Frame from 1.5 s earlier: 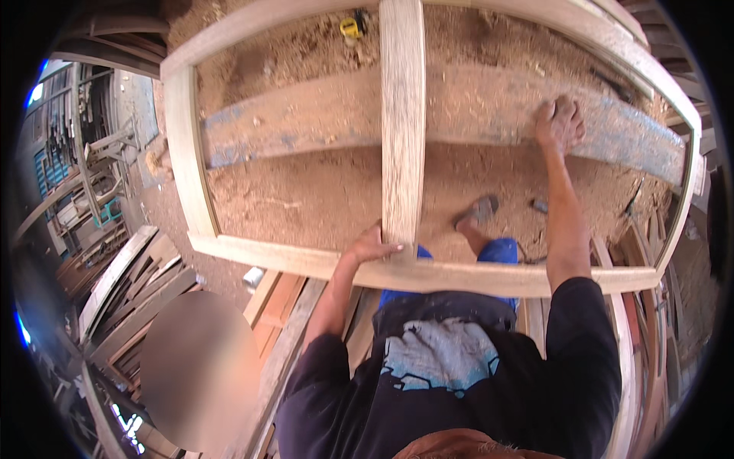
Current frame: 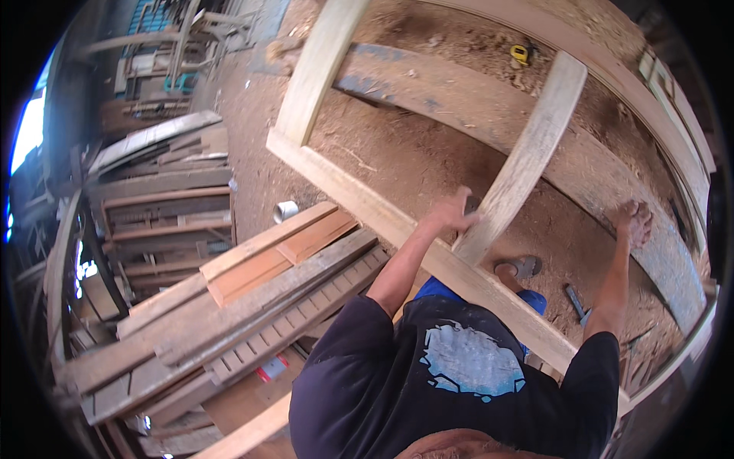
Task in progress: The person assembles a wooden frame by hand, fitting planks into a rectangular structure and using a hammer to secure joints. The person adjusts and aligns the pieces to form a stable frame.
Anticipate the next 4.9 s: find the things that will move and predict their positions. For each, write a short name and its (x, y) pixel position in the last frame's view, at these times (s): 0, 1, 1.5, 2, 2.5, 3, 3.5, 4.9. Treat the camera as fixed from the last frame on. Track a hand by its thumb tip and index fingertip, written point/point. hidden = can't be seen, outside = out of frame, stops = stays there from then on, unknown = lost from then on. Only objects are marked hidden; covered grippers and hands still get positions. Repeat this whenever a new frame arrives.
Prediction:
light wooden door frame: (525, 161) (542, 172) (534, 160) (538, 160) (536, 164) (537, 166) (551, 183) (597, 172)
left hand: (480, 221)/(464, 192) (468, 235)/(476, 211) (471, 234)/(479, 210) (474, 234)/(484, 212) (478, 233)/(485, 215) (473, 229)/(472, 211) (516, 259)/(515, 229) (650, 292)/(662, 270)
right hand: (632, 203)/(647, 203) (567, 285)/(576, 284) (561, 336)/(563, 342) (568, 313)/(563, 310) (548, 312)/(547, 312) (512, 332)/(504, 334) (541, 370)/(535, 369) (581, 368)/(578, 364)

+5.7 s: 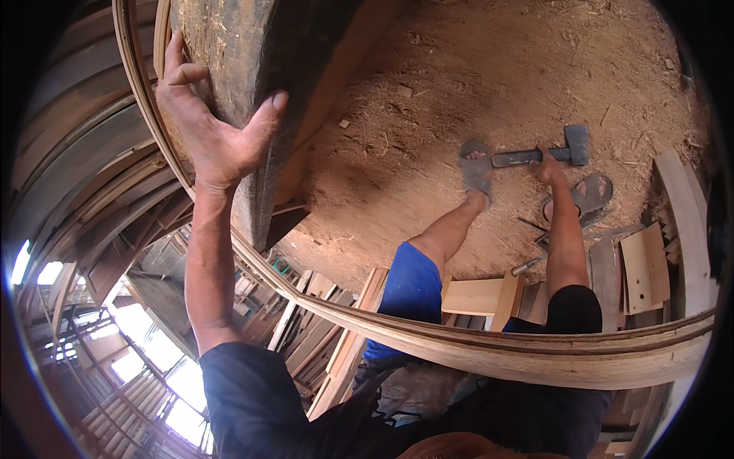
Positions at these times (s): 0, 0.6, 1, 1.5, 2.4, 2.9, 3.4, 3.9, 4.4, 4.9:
light wooden door frame: (401, 335) (401, 335) (401, 335) (401, 335) (401, 335) (401, 335) (401, 335) (401, 335) (157, 298) (156, 315)
dark hatchet-style hammer: (545, 154) (584, 196) (614, 363) hidden hidden hidden hidden hidden hidden hidden
left hand: (283, 96)/(206, 66) (304, 84)/(226, 57) (343, 64)/(254, 9) (309, 42)/(239, 50) unknown
right hand: (534, 158)/(539, 146) (584, 200)/(586, 197) (613, 344)/(602, 348) unknown

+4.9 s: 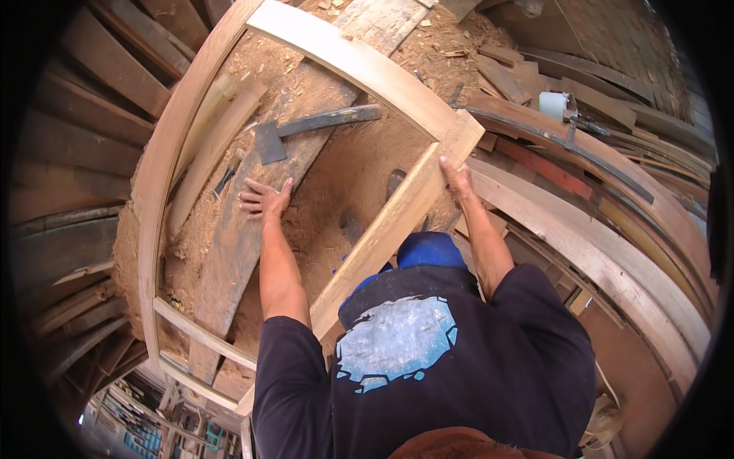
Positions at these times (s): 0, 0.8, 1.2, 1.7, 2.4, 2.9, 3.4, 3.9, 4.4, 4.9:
light wooden door frame: (203, 335) (204, 356) (208, 354) (231, 364) (223, 369) (218, 367) (211, 339) stops
long metal bar clamp: (570, 142) (570, 142) (570, 142) (564, 143) (548, 122) (547, 105) (528, 163) (482, 225) (411, 269) (381, 282)
left hand: (292, 181)/(244, 181) (358, 248)/(335, 223) (359, 245)/(343, 230) (392, 227)/(362, 212) (413, 216)/(385, 204) (414, 231)/(392, 224) (459, 224)/(441, 193) (466, 240)/(446, 205) (412, 251)/(406, 245) (396, 301)/(389, 301)
right hand: (442, 159)/(446, 156) (460, 248)/(458, 252) (541, 190)/(538, 195) (589, 151)/(585, 152) (594, 119)/(586, 116) (559, 70)/(556, 86) (563, 133)/(563, 156) (492, 286)/(505, 288) (408, 407)/(434, 370) (312, 268)/(354, 277)

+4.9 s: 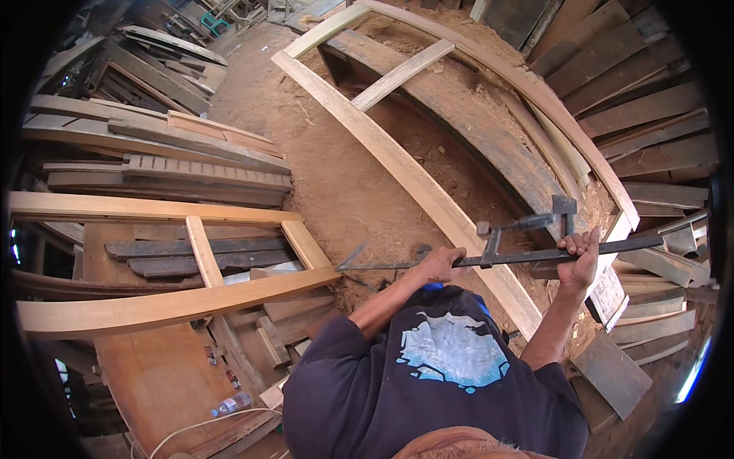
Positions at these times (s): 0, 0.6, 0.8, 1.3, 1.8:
long metal bar clamp: (499, 259) (449, 196) (408, 153) (359, 123) (322, 82)
left hand: (466, 267)/(459, 261) (413, 231)/(413, 233) (383, 196)/(381, 203) (354, 171)/(356, 177) (312, 140)/(313, 144)
right hand: (598, 229)/(587, 247) (445, 186)/(454, 176) (378, 177)/(389, 170) (333, 154)/(343, 153) (303, 99)/(316, 107)

